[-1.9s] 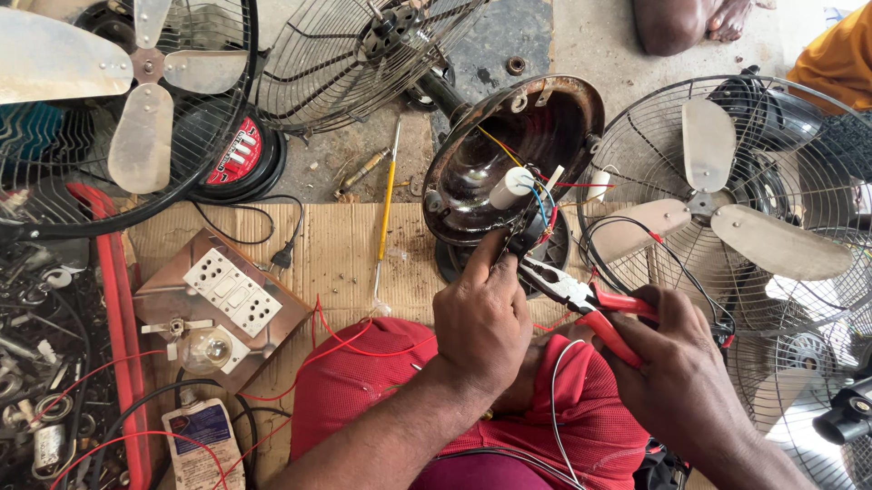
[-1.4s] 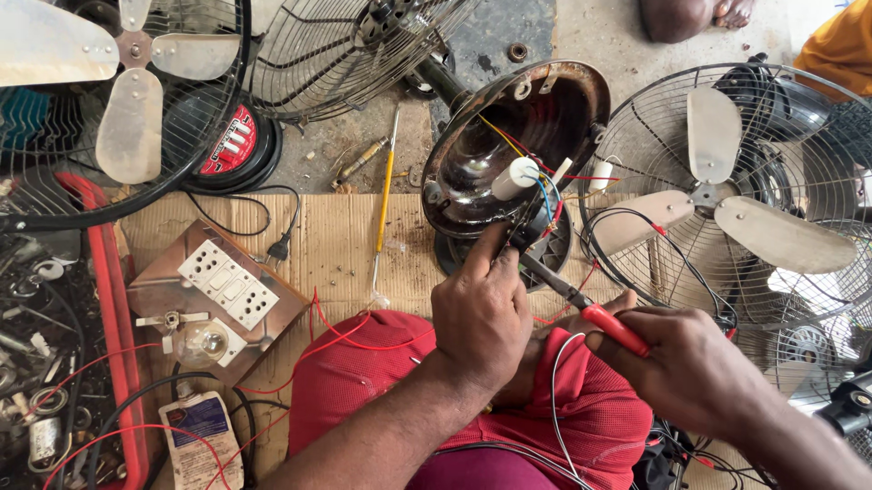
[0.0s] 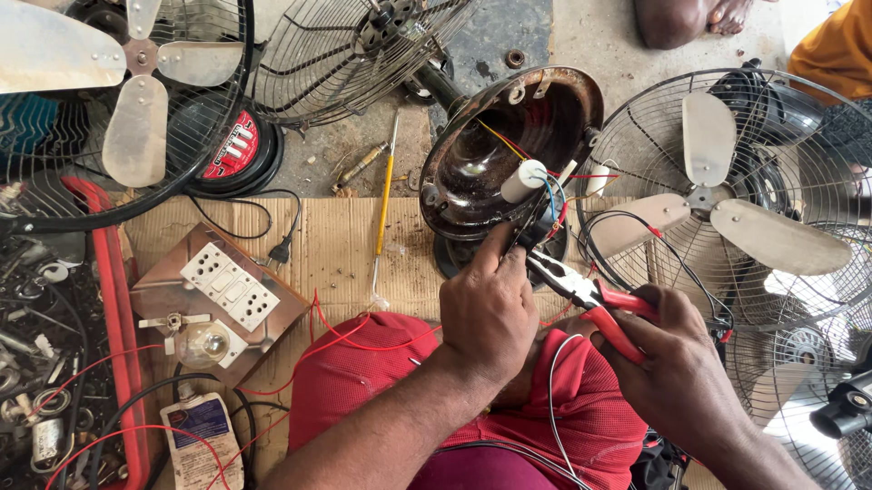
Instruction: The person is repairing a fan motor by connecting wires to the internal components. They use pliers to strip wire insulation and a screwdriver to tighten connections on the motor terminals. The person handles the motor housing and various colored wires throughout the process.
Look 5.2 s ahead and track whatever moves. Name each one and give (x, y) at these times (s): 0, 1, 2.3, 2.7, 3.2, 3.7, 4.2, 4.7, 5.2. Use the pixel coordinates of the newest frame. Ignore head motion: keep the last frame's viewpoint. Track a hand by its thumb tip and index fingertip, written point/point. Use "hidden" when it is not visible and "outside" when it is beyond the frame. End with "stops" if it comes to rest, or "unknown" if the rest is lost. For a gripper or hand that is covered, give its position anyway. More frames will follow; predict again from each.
red-handled pliers: (586, 294) (594, 303) (587, 294) (590, 298) (591, 301) (598, 299) (605, 296) (593, 298) (589, 306)
right hand: (604, 348)/(601, 312) (616, 342)/(617, 343) (600, 347)/(598, 313) (597, 346)/(598, 316) (607, 343)/(611, 338) (635, 317)/(642, 352) (614, 351)/(614, 314) (599, 346)/(599, 314) (591, 342)/(601, 334)

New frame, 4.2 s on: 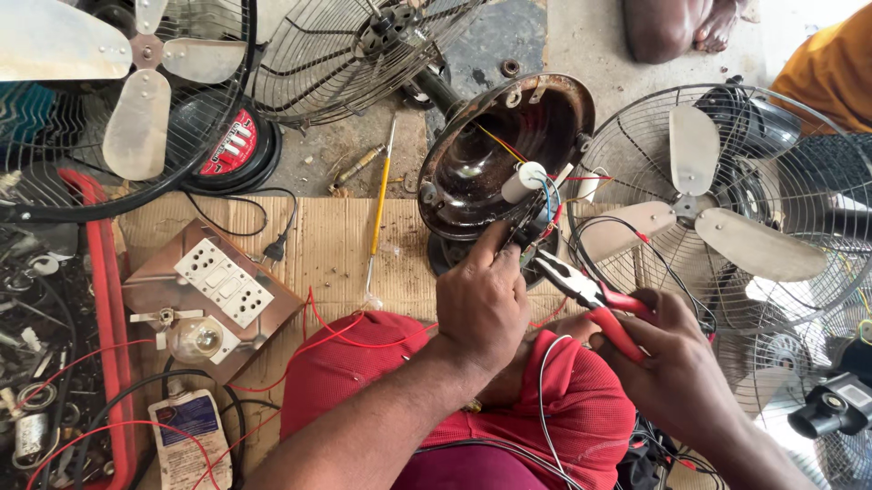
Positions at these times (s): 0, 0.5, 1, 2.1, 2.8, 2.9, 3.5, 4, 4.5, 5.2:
red-handled pliers: (591, 295) (579, 297) (575, 304) (582, 298) (584, 296) (585, 295) (584, 300) (590, 298) (596, 303) (590, 288)
right hand: (599, 347)/(599, 313) (585, 343)/(585, 313) (578, 339)/(587, 331) (591, 337)/(596, 320) (592, 335)/(597, 313) (592, 333)/(598, 314) (592, 339)/(603, 333) (610, 331)/(619, 354) (611, 352)/(603, 326) (600, 343)/(600, 313)

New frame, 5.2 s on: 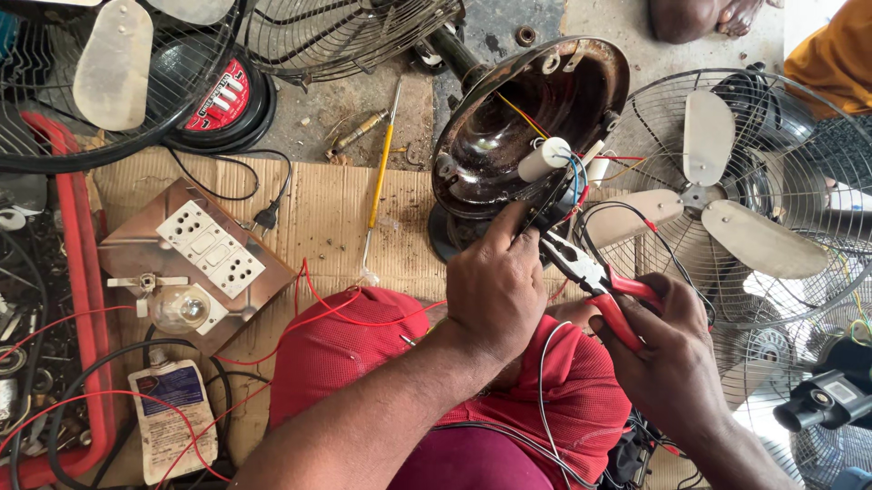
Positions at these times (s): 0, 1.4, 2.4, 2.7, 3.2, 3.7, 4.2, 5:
right hand: (604, 336)/(607, 306) (634, 331)/(612, 319) (593, 333)/(600, 302) (592, 334)/(601, 301) (617, 340)/(601, 309) (608, 344)/(600, 322) (609, 340)/(602, 303) (623, 335)/(607, 303)

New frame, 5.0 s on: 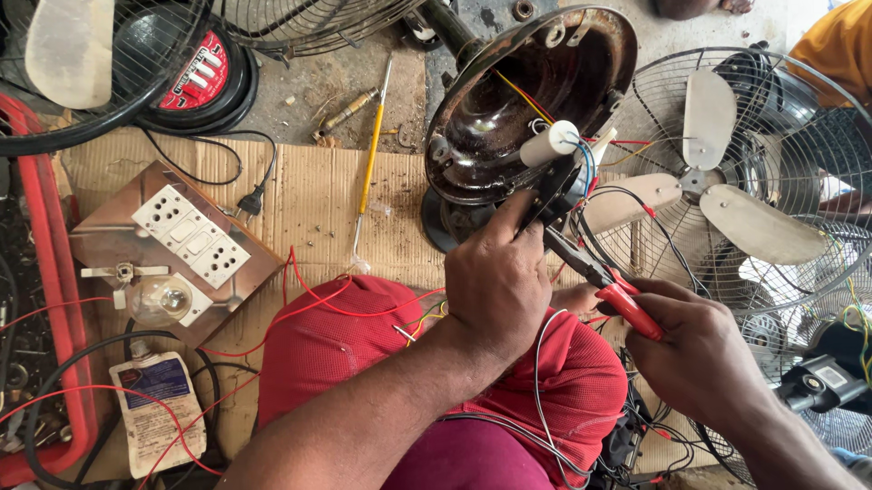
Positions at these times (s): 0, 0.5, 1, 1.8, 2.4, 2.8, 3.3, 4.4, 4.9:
right hand: (625, 329)/(609, 295) (623, 328)/(615, 298) (609, 332)/(602, 296) (619, 321)/(613, 328) (608, 326)/(605, 296) (602, 337)/(605, 307) (603, 330)/(609, 292) (606, 327)/(602, 303) (609, 328)/(601, 294)

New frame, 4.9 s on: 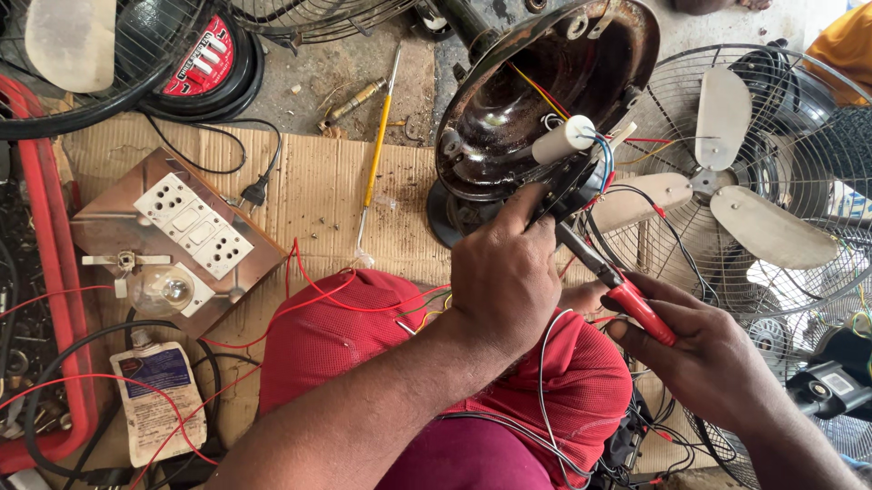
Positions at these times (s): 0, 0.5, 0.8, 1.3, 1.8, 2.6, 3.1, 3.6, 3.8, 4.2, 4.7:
red-handled pliers: (613, 280) (610, 285) (609, 281) (615, 311) (604, 353) (585, 423) stops
round metal base plate with switch and resistor: (572, 182) (573, 183) (573, 181) (558, 185) (528, 256) (555, 230) (564, 233) (562, 239) (547, 247) stops
green wire: hidden hidden hidden hidden (529, 332) (529, 332) (529, 332) (529, 332) (529, 332) (529, 317) (524, 306)
left hand: (564, 246)/(552, 227) (563, 248)/(553, 227) (548, 244)/(551, 222) (531, 223)/(533, 219) (507, 275)/(516, 254) (473, 262)/(469, 244) (530, 228)/(540, 188) (515, 215)/(538, 180) (534, 237)/(540, 226) (510, 305)/(503, 297) (505, 280)/(503, 289)
right hand: (619, 331)/(611, 295) (610, 330)/(611, 311) (610, 327)/(613, 309) (619, 353)/(613, 349) (654, 433)/(651, 433) (603, 272)/(601, 253) (599, 274)/(599, 250) (597, 278)/(599, 253) (599, 289)/(609, 270) (537, 326)/(542, 319) (539, 354)/(514, 345)

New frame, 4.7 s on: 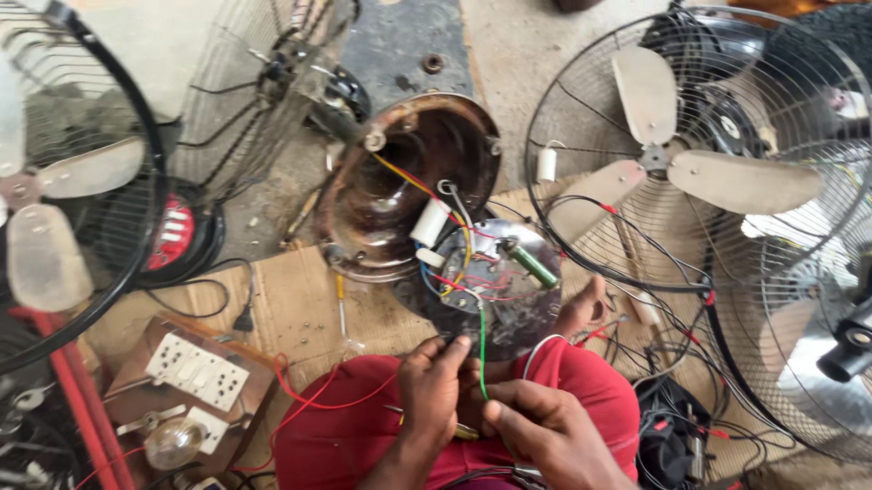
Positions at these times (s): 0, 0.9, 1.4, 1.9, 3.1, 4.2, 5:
round metal base plate with switch and resistor: (490, 287) (490, 287) (490, 298) (496, 297) (513, 293) (509, 283) (510, 284)
white cylindrical capacitor: (431, 222) (424, 238) (410, 258) (411, 246) (412, 301) hidden hidden
green wire: (482, 361) (514, 368) (525, 373) (525, 373) (525, 373) (525, 373) hidden
left hand: (463, 339)/(465, 347) (431, 286)/(422, 282) (428, 315)/(430, 301) (419, 315)/(416, 296) (403, 325)/(400, 304) (462, 315)/(465, 286) (466, 294)/(464, 295)
right hand: (495, 413)/(476, 407) (576, 424)/(565, 409) (552, 317)/(554, 297) (550, 311)/(544, 292) (575, 315)/(569, 292) (482, 307)/(478, 304) (491, 333)/(489, 296)

